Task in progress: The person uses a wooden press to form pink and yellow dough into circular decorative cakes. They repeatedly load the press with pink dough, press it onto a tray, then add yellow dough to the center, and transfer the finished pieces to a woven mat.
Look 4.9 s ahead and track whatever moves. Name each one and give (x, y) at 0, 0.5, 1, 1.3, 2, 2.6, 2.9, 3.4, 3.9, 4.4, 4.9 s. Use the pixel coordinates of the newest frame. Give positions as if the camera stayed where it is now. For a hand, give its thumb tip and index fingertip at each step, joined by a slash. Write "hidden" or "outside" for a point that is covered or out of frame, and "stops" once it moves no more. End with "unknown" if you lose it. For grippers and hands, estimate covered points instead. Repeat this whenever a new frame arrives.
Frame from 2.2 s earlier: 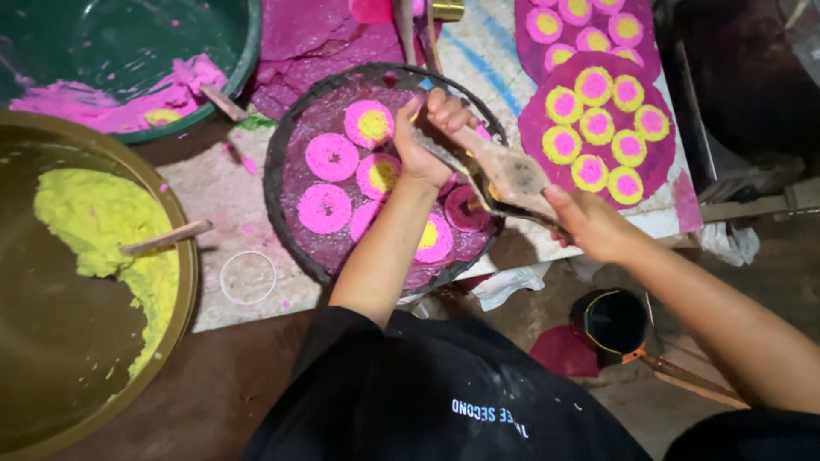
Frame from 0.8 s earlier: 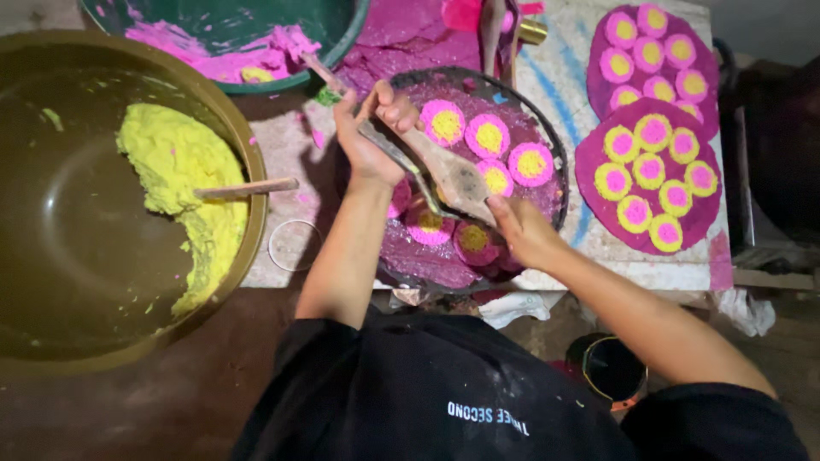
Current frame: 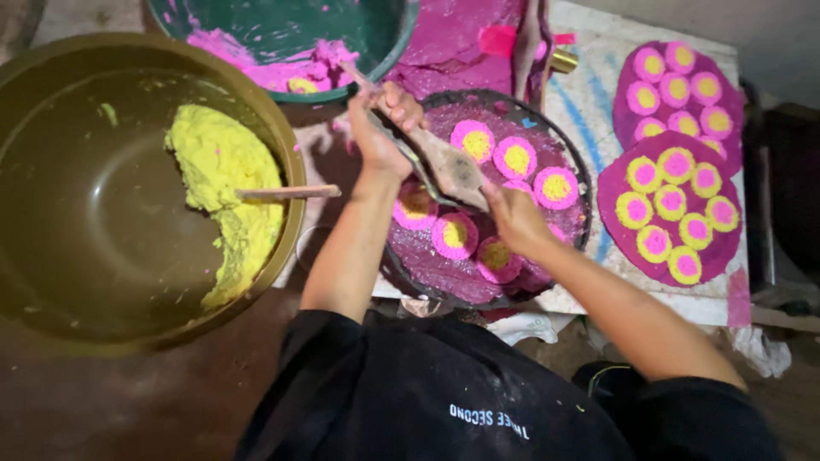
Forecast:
wooden dough press with brass nozzle: (442, 166) (483, 130) (452, 135) (449, 127) (439, 24) (446, 32) stops
magenta mesh sheet with pink and yellow cakes: (480, 205) (480, 205) (480, 205) (480, 205) (480, 205) (480, 205) (467, 214) (487, 216) (662, 232) (727, 257) (678, 240)
left hand: (363, 84)/(390, 104) (408, 35)/(430, 54) (376, 63)/(392, 81) (354, 61)/(406, 51) (356, 240)/(360, 225) (364, 197)/(362, 177) (370, 191)/(364, 184) (376, 174)/(370, 170) (535, 143)/(529, 137) (671, 172)/(669, 163) (623, 292)/(630, 280)
right hand: (489, 184)/(493, 212) (532, 148)/(535, 189) (492, 153)/(500, 181) (490, 157)/(479, 176) (456, 62)/(467, 33) (568, 237)/(574, 224) (559, 227)/(568, 219) (558, 201)/(564, 198) (707, 221)/(701, 217) (796, 303)/(798, 296) (760, 269)/(760, 270)

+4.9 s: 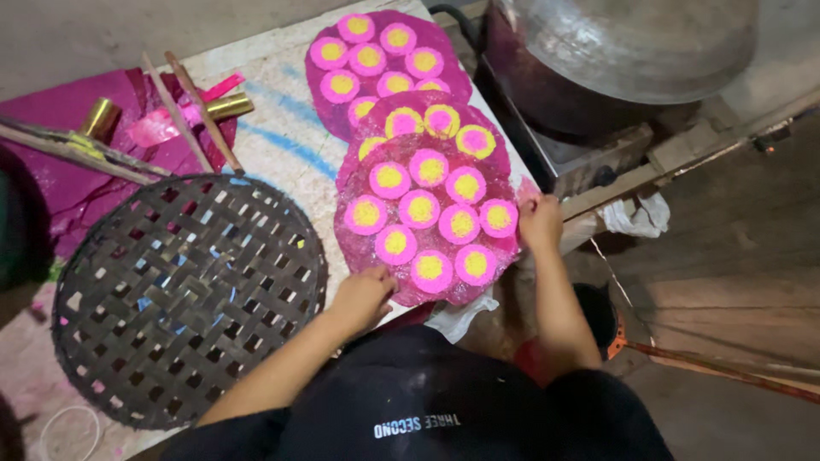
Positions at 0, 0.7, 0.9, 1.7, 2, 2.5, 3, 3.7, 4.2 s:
wooden dough press with brass nozzle: (79, 146) (79, 146) (79, 146) (119, 143) (102, 102) (311, 291) (404, 268) (399, 271) (399, 273)
magenta mesh sheet with pink and yellow cakes: (429, 220) (446, 223) (450, 222) (451, 234) stops
plain magenta mesh sheet: hidden hidden hidden hidden hidden (105, 131) (120, 129) (118, 132) (138, 138)
left hand: (390, 306)/(393, 289) (291, 327)/(293, 317) (129, 378)/(118, 367) outside (53, 456)/(49, 444) (161, 165)/(135, 138) (119, 135)/(120, 127) (134, 149)/(138, 142) (137, 140)/(143, 142)
right hand: (527, 200)/(530, 200) (449, 199)/(448, 191) (368, 214)/(366, 203) (147, 177)/(159, 153) (131, 153)/(144, 129) (322, 317)/(335, 274) (394, 294)/(420, 251) (388, 303)/(411, 259) (390, 304)/(423, 252)

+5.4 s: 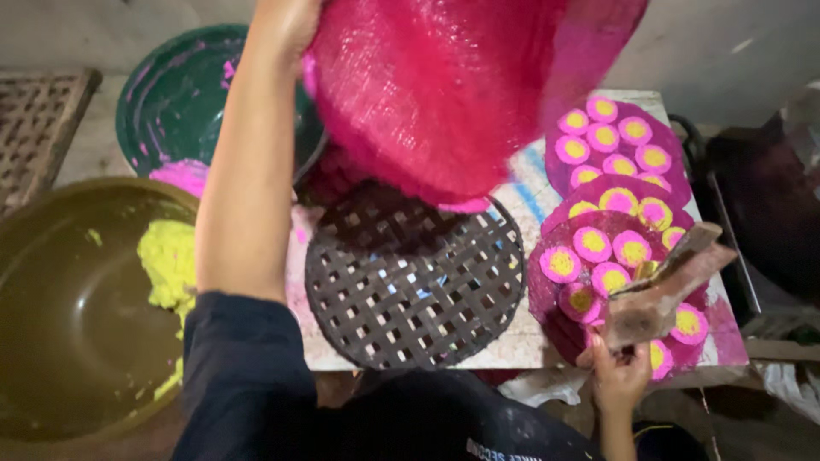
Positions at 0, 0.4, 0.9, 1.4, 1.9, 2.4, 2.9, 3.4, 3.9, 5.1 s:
wooden dough press with brass nozzle: (653, 295) (627, 266) (579, 244) (534, 235) (499, 234) (442, 290) (367, 339) (375, 368) (384, 412) outside
plain magenta mesh sheet: hidden (406, 256) (413, 264) (403, 260) (384, 274) stops
white plastic ring: (270, 331) (270, 331) (270, 331) (270, 331) (269, 347) (347, 295) stops
right hand: (595, 336)/(616, 324) (583, 310)/(606, 286) (541, 298)/(553, 277) (503, 288)/(512, 265) (465, 288)/(470, 277) (438, 341)/(412, 319) (395, 378)/(341, 409) (409, 413)/(361, 458) outside outside

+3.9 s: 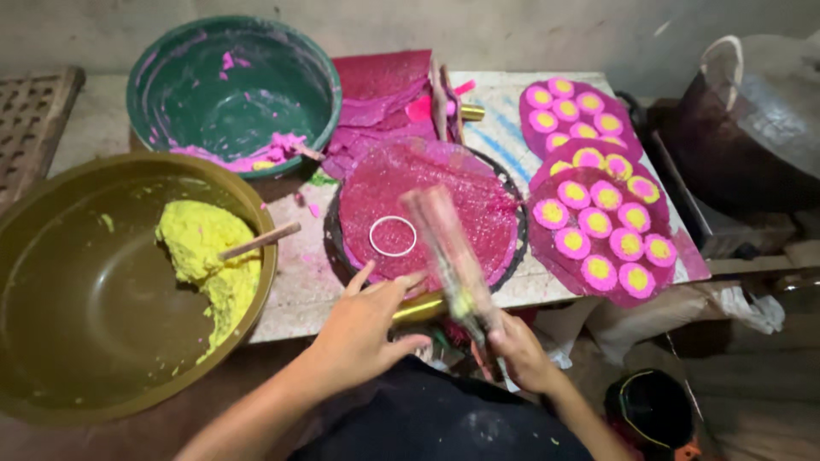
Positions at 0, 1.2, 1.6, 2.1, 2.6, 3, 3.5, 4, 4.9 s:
wooden dough press with brass nozzle: (459, 279) outside outside outside outside (21, 279) (37, 285) outside outside
wooden spatula with yellow dough: (259, 242) (259, 242) (252, 246) (246, 256) (243, 275) (182, 205) (169, 240) (178, 223) (177, 254)
left hand: (421, 346)/(426, 287) (8, 363)/(44, 343) outside outside outside (43, 302)/(32, 252) (48, 298)/(40, 263) outside outside
right hand: (494, 332)/(467, 330) (60, 194)/(5, 171) (198, 253)/(198, 247) (172, 254)/(175, 245) (221, 277)/(222, 275) (79, 253)/(91, 241) (32, 294)/(23, 278) (48, 277)/(22, 254) (27, 283)/(23, 258)

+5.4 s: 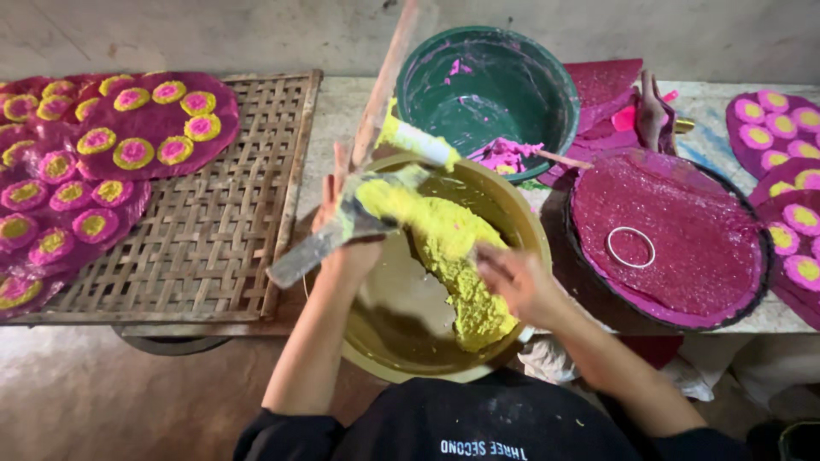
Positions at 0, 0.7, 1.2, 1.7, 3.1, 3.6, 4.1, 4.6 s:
wooden dough press with brass nozzle: (361, 192) (378, 220) (371, 172) (396, 207) (415, 202) (396, 225) (364, 216) (321, 230)
wooden spatula with yellow dough: (468, 250) (553, 167) (467, 200) (527, 198) (518, 217) (527, 222) (512, 231) (516, 222)
left hand: (397, 214)/(373, 171) (365, 263)/(377, 243) (393, 217)/(391, 188) (413, 227)/(378, 160) (429, 238)/(403, 180) (392, 274)/(403, 236) (358, 266)/(373, 215) (341, 272)/(339, 244)
right hand: (477, 268)/(471, 246) (551, 180)/(546, 161) (476, 209)/(475, 195) (541, 212)/(525, 212) (514, 219)/(510, 197) (532, 237)/(533, 231) (514, 247)/(501, 242) (523, 244)/(517, 234)

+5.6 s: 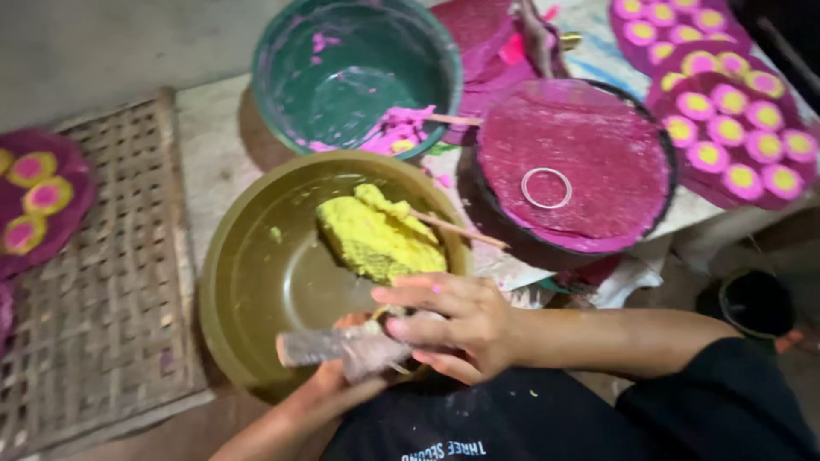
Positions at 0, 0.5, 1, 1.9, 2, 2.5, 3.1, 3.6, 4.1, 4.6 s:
wooden dough press with brass nozzle: (365, 348) (494, 239) (614, 132) (663, 106) (657, 112) (618, 155) (576, 154) (559, 152) (644, 118) (740, 107)
white plastic ring: (546, 188) (546, 188) (546, 188) (546, 187) (557, 190) (575, 175) (575, 175) (575, 175) (575, 175) (565, 160)
left hand: (415, 364)/(412, 320) (453, 292)/(431, 233) (526, 235)/(494, 225) (526, 189)/(514, 182) (535, 186)/(519, 176) (522, 131)/(539, 99) (476, 145)/(489, 131) (463, 128)/(479, 124) (540, 146)/(531, 124) (554, 199)/(525, 147)
right hand: (416, 362)/(394, 322) (567, 313)/(528, 265) (627, 183)/(666, 130) (677, 174)/(656, 146) (682, 173)/(654, 149) (669, 152)/(647, 200) (622, 145)/(641, 192) (604, 154)/(621, 184) (711, 115)/(695, 157) (812, 129)/(711, 169)

